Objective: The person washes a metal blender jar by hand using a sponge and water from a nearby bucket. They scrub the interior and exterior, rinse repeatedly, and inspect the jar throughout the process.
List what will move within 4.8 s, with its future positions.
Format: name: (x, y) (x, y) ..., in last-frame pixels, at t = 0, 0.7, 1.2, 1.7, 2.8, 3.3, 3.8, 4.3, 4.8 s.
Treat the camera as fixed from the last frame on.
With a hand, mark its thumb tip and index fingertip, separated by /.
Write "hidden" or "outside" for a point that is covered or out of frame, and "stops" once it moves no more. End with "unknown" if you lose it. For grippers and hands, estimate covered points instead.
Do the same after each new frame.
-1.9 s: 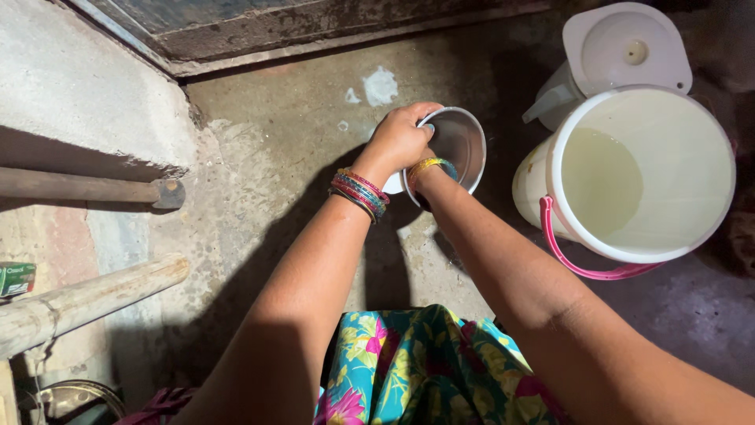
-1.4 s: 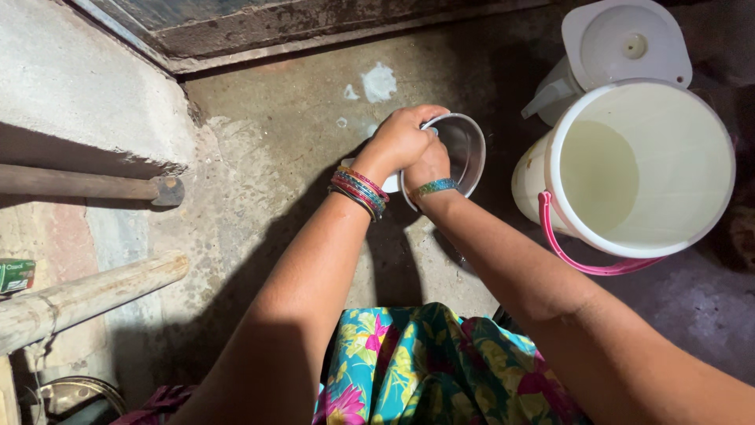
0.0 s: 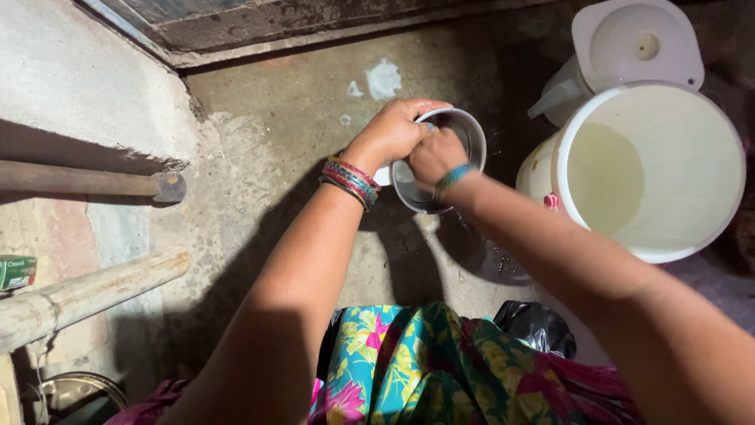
steel blender jar with white handle: (439, 159) (444, 164) (445, 158) (430, 98) (441, 99) (414, 118) (429, 116) (433, 102) (426, 108)
left hand: (432, 129)/(454, 107) (437, 136)/(459, 118) (436, 131)/(452, 112) (450, 119)/(444, 107) (438, 85)/(419, 97) (454, 83)/(431, 100) (472, 57)/(440, 73) (490, 78)/(444, 84) (472, 56)/(413, 79)
right hand: (416, 169)/(412, 159) (394, 167)/(392, 162) (398, 162)/(394, 159) (469, 70)/(489, 72) (479, 74)/(448, 85) (454, 83)/(452, 65) (475, 67)/(461, 51) (486, 80)/(474, 59) (463, 81)/(456, 62)

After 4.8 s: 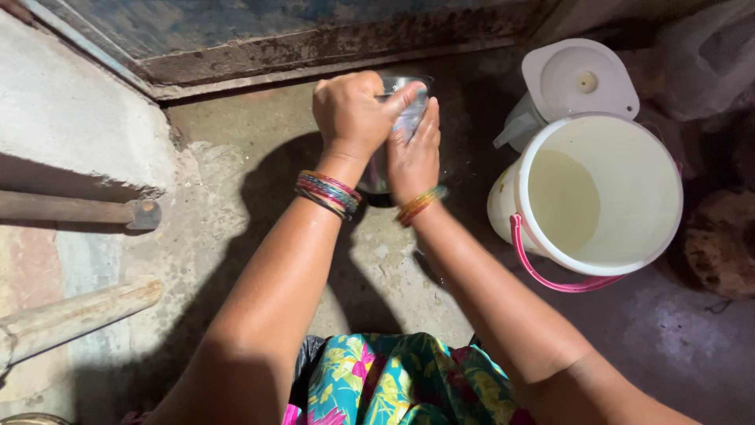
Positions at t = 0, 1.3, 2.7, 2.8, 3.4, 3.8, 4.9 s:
steel blender jar with white handle: (387, 136) (381, 140) (397, 144) (424, 144) (363, 111) (359, 107) (376, 113)
left hand: (422, 89)/(372, 110) (409, 76)/(368, 97) (394, 76)/(352, 106) (391, 62)/(380, 102) (298, 93)/(311, 115) (295, 81)/(315, 107) (307, 94)/(326, 108)
right hand: (418, 111)/(413, 96) (390, 107)/(430, 62) (459, 95)/(422, 97) (440, 112)/(407, 110) (423, 72)/(416, 63) (398, 98)/(417, 79) (531, 116)/(532, 117)

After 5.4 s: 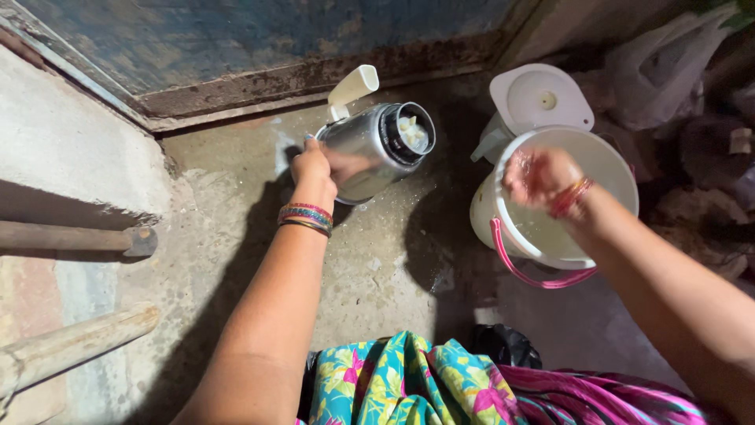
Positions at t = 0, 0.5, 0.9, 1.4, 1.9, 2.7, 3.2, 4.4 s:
steel blender jar with white handle: (373, 150) (374, 150) (381, 151) (380, 141) (383, 140) (394, 147) (404, 165) (415, 173)
left hand: (308, 135)/(324, 145) (311, 135)/(326, 146) (323, 123)/(336, 141) (335, 97)/(341, 127) (360, 94)/(360, 121) (370, 110)/(352, 102) (416, 138)/(382, 129) (421, 156)/(398, 144)
right hand: (520, 159)/(507, 171) (534, 131)/(533, 136) (522, 141)/(519, 150) (419, 196)/(427, 114) (381, 179)/(404, 100) (408, 173)/(416, 125) (530, 184)/(528, 189) (526, 145)/(524, 159)

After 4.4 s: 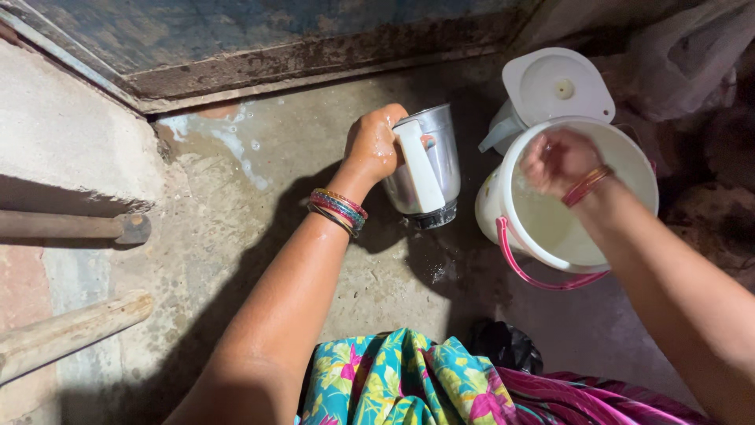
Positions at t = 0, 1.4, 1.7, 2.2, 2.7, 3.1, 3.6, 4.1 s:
steel blender jar with white handle: (421, 163) (419, 170) (416, 171) (426, 158) (432, 127) (444, 128) (404, 185) (388, 135)
left hand: (427, 146)/(404, 132) (429, 143)/(405, 135) (431, 149)/(404, 135) (431, 130)/(396, 127) (379, 75)/(388, 83) (394, 107)/(397, 89) (338, 134)/(365, 134) (327, 85)/(339, 111)
right hand: (538, 135)/(536, 150) (435, 121)/(451, 118) (442, 115)/(442, 116) (429, 96)/(459, 72) (496, 79)/(427, 88) (497, 86)/(415, 92) (431, 145)/(406, 158) (438, 147)/(397, 158)

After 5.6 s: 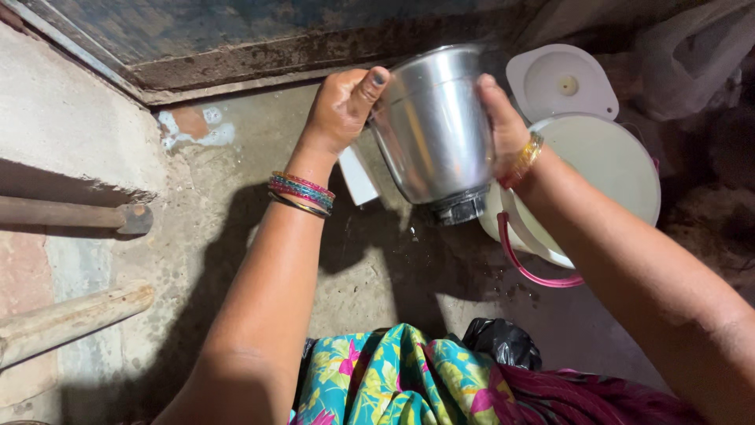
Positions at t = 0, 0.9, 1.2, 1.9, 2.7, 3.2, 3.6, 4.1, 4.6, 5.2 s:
steel blender jar with white handle: (433, 132) (412, 145) (407, 132) (414, 150) (418, 165) (426, 168) (427, 172) (417, 171) (422, 156) (429, 166)
left hand: (380, 78)/(379, 106) (345, 49)/(354, 103) (379, 60)/(377, 102) (412, 88)/(376, 115) (422, 108)/(399, 131) (431, 120)/(439, 114) (449, 125)/(433, 136) (451, 149)/(430, 148) (433, 148)/(413, 159) (399, 140)/(410, 125)
right hand: (486, 78)/(429, 83) (440, 125)/(428, 96) (381, 180)/(416, 85) (438, 138)/(440, 120) (550, 112)/(536, 129) (564, 120)/(557, 122) (546, 146)/(532, 170) (525, 102)/(521, 101) (538, 163)/(530, 176) (561, 126)/(560, 131)

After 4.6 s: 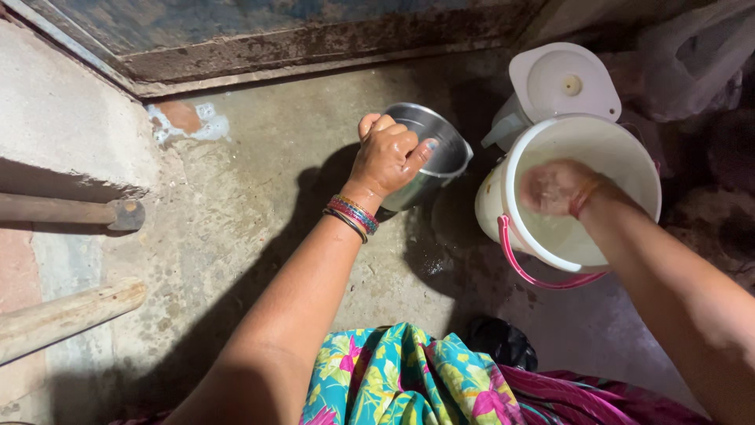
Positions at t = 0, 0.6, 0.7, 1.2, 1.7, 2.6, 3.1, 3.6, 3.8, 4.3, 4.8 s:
steel blender jar with white handle: (419, 153) (425, 164) (417, 175) (413, 178) (425, 196) (418, 194) (424, 196) (417, 194) (388, 166) (379, 157) (387, 152)
left hand: (431, 146)/(410, 157) (396, 137)/(407, 122) (393, 143)/(408, 131) (411, 123)/(416, 132) (432, 145)/(431, 152) (425, 144)/(427, 147) (436, 155)/(437, 157) (428, 154)/(430, 152) (376, 122)/(376, 123) (305, 165)/(312, 169) (432, 193)/(431, 187)
right hand: (533, 163)/(525, 175) (556, 126)/(555, 131) (547, 160)/(539, 167) (528, 132)/(503, 140) (383, 196)/(382, 190) (367, 198)/(372, 188) (362, 206)/(364, 204) (368, 188)/(362, 195) (362, 217)/(358, 198) (530, 167)/(529, 175) (532, 132)/(520, 145)

